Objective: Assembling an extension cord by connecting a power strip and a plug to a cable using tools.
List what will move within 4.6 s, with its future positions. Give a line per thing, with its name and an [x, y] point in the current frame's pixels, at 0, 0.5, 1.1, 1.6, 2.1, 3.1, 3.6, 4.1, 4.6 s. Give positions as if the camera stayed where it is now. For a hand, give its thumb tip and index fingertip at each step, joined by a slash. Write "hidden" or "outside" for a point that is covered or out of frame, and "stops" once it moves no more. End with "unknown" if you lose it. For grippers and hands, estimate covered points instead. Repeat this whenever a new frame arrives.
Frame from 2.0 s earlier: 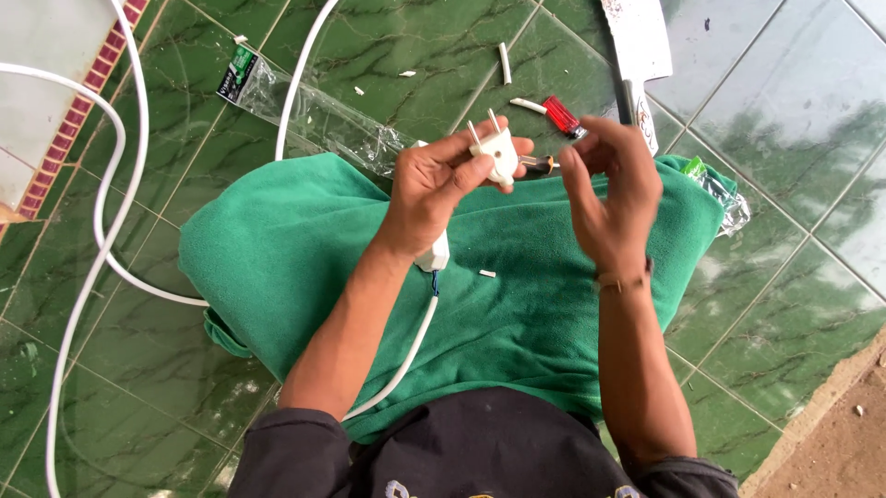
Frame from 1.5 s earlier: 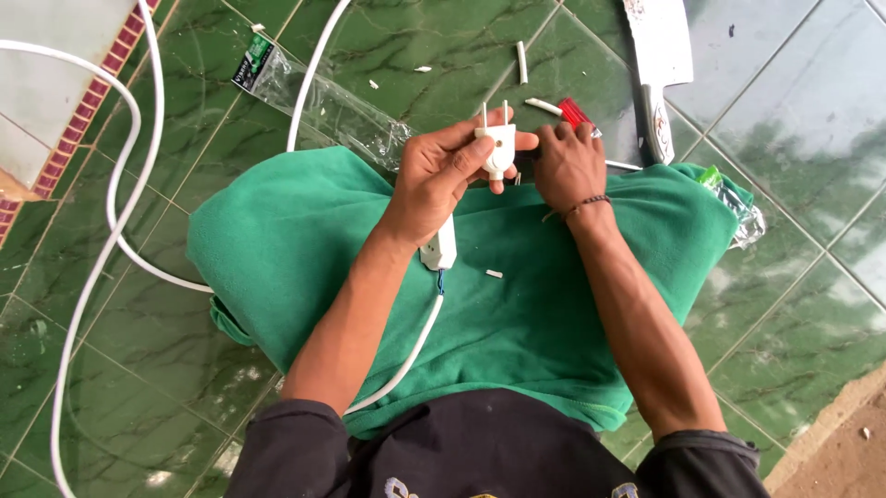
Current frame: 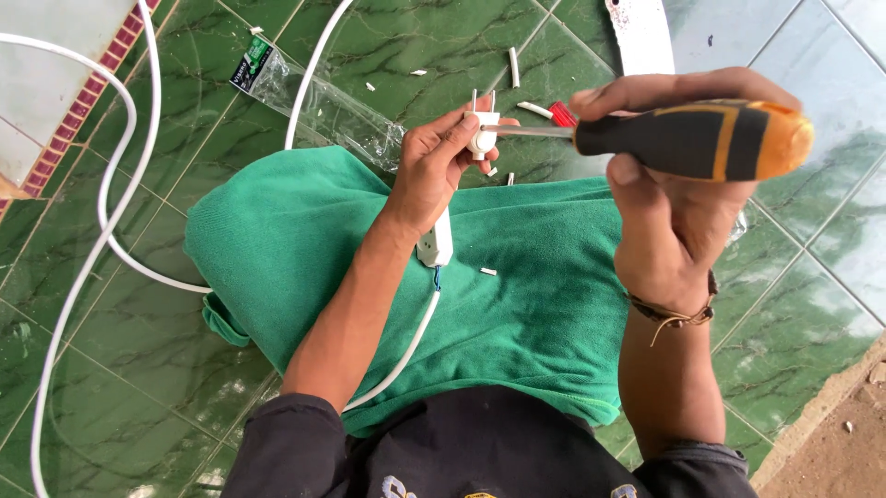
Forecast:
white plug body shell: [482, 134] [492, 146] [502, 155] [514, 162] [517, 163] [515, 161] [474, 133] [436, 112] [450, 116]
black and orange screwdriver: [637, 136] [639, 105] [629, 69] [649, 78] [662, 82] [660, 74] [534, 87] [500, 188] [506, 153]
left hand: [470, 119]/[496, 97] [478, 128]/[507, 110] [489, 137]/[518, 122] [502, 144]/[533, 130] [503, 144]/[534, 130] [502, 143]/[531, 130] [457, 122]/[480, 116] [418, 99]/[438, 90] [438, 108]/[455, 96]
right hand: [614, 154]/[689, 97] [670, 136]/[770, 42] [759, 144]/outside [796, 141]/[770, 6] [835, 145]/[778, 22] [842, 93]/[730, 20] [527, 87]/[535, 81] [484, 164]/[502, 149] [506, 166]/[514, 140]

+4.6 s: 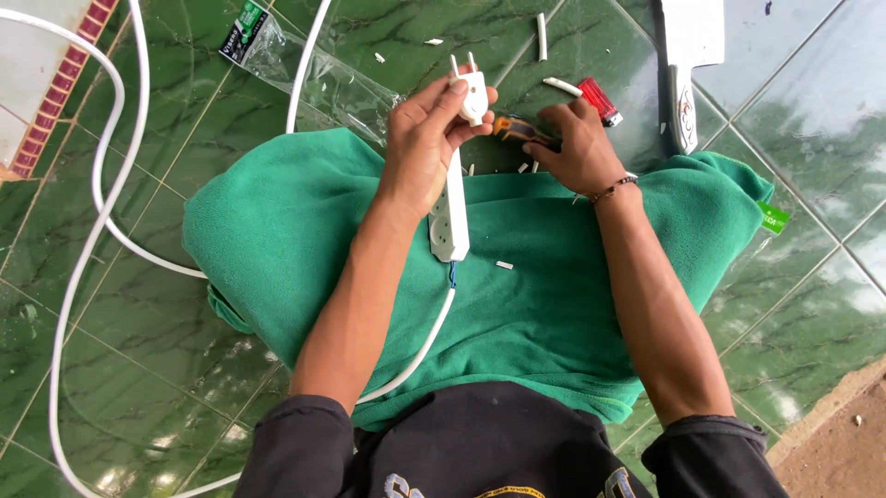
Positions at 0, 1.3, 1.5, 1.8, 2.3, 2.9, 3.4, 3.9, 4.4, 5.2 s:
white plug body shell: [472, 97] [529, 122] [530, 120] [517, 117] [509, 116] [507, 117] [504, 120] [483, 111] stops
white plug cover shell: hidden [536, 124] [537, 122] [548, 119] [551, 125] [549, 126] [550, 129] [538, 110] [521, 105] [521, 105]
left hand: [459, 88]/[479, 71] [516, 122]/[527, 101] [516, 121]/[527, 101] [502, 110]/[516, 92] [493, 105]/[510, 89] [488, 107]/[506, 91] [483, 107]/[503, 102] [467, 101]/[484, 97] [465, 99]/[482, 95] [466, 98]/[477, 84]
right hand: [531, 148]/[543, 117] [521, 134]/[537, 120] [524, 133]/[537, 117] [549, 126]/[539, 117] [567, 130]/[545, 125] [568, 129]/[554, 125] [568, 129]/[556, 125] [551, 106]/[542, 108] [531, 99]/[531, 100] [529, 101]/[535, 101]

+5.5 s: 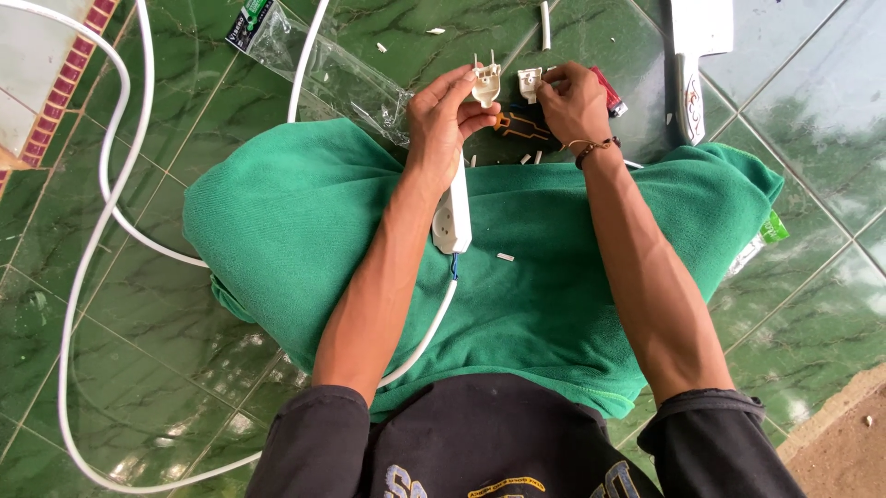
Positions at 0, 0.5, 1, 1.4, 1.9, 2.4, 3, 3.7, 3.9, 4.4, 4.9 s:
white plug body shell: [486, 84] [494, 102] [498, 113] [516, 124] [458, 82] [399, 5] [481, 39] [486, 55] stops
white plug cover shell: [530, 83] [520, 56] stops
long white cable: [109, 205] [109, 205] [109, 205] [109, 205] [109, 205] [109, 205] [109, 205] [109, 205] [109, 205] [109, 205] [90, 191]
left hand: [468, 74]/[482, 67] [485, 84]/[508, 76] [486, 86]/[514, 98] [501, 110]/[513, 104] [446, 72]/[438, 61] [389, 3]/outside [475, 51]/[473, 41] [478, 70]/[474, 58] [471, 55]/[463, 47] [329, 12]/outside outside
right hand: [541, 82]/[548, 80] [541, 84]/[533, 76] [534, 114]/[528, 111] [552, 110]/[542, 105] [605, 99]/[599, 100] [524, 133]/[536, 124] [525, 95]/[537, 81] [526, 99]/[542, 74] [523, 100]/[543, 74] [519, 101]/[547, 72] [528, 91]/[550, 75]

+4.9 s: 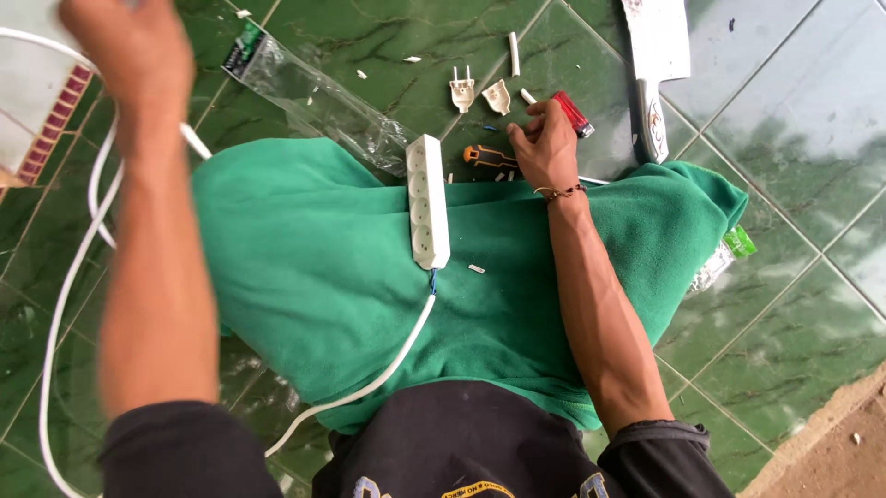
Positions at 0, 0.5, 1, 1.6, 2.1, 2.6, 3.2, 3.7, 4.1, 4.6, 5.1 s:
white plug body shell: [462, 94] [462, 94] [462, 94] [464, 90] [462, 228] [467, 262] [380, 229] [383, 232] [402, 244] [431, 275] [434, 290]
white plug cover shell: [496, 97] [496, 97] [496, 97] [496, 97] [496, 97] [496, 97] [496, 97] [478, 91] [484, 156] [474, 249] [487, 278]
long white cable: [97, 221] [91, 250] [87, 246] [77, 250] stops
left hand: outside [183, 278]/[170, 263] [265, 287]/[255, 287] [279, 225]/[275, 222] [447, 247]/[438, 230] [431, 251]/[443, 247] [346, 226]/[359, 222] [356, 223]/[366, 217] [375, 221]/[385, 219] [402, 237]/[424, 237] [399, 239]/[438, 248]
right hand: [511, 127]/[531, 112] [525, 111]/[535, 113] [478, 118]/[499, 111] [466, 105]/[485, 96] [478, 253]/[490, 204] [471, 285]/[496, 241] [498, 114]/[514, 110] [492, 92]/[501, 91] [508, 153]/[512, 156] [516, 219]/[514, 211] [530, 250]/[526, 228]

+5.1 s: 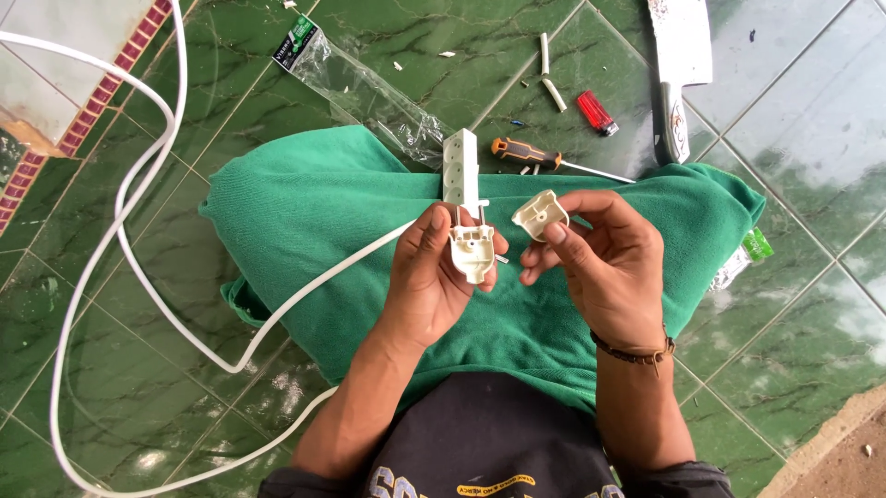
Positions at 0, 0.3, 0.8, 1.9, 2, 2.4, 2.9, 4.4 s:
white plug body shell: [472, 252] [471, 251] [472, 248] [487, 275] [488, 273] [489, 268] [477, 264] [483, 230]
white plug cover shell: [540, 214] [532, 223] [521, 224] [523, 219] [524, 220] [525, 217] [550, 136] [543, 137]
left hand: [433, 214]/[468, 225] [432, 213]/[473, 224] [431, 215]/[474, 227] [450, 260]/[480, 249] [452, 267]/[484, 254] [456, 267]/[484, 245] [435, 234]/[476, 218] [443, 218]/[475, 224]
right hand: [557, 228]/[553, 209] [549, 230]/[555, 206] [547, 230]/[552, 204] [545, 231]/[550, 208] [546, 231]/[551, 208] [548, 228]/[553, 205] [562, 138]/[567, 132] [550, 134]/[558, 133]

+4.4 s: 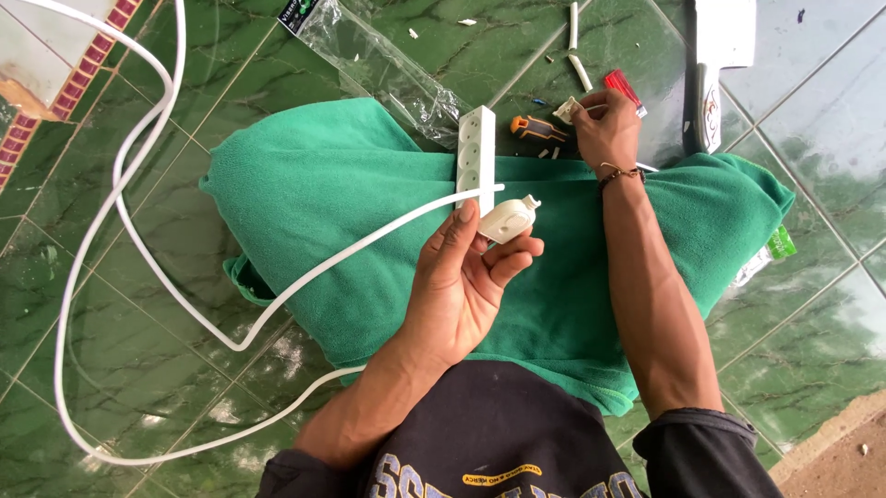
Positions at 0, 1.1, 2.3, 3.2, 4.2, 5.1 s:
white plug body shell: [507, 220] [569, 291] [601, 226] [526, 90] [516, 41] [516, 41]
white plug cover shell: [568, 111] [578, 93] stops
two-pin plug insert: hidden [539, 265] [492, 220] [482, 97] [499, 114] [508, 201]
left hand: [464, 205]/[498, 212] [520, 270]/[523, 263] [469, 195]/[488, 205] [482, 70]/[481, 95] [491, 80]/[489, 118] [485, 176]/[508, 185]
right hand: [575, 108]/[584, 107] [550, 313]/[578, 264] [598, 249]/[623, 222] [534, 118]/[543, 96] [505, 135]/[511, 114] [513, 208]/[531, 195]

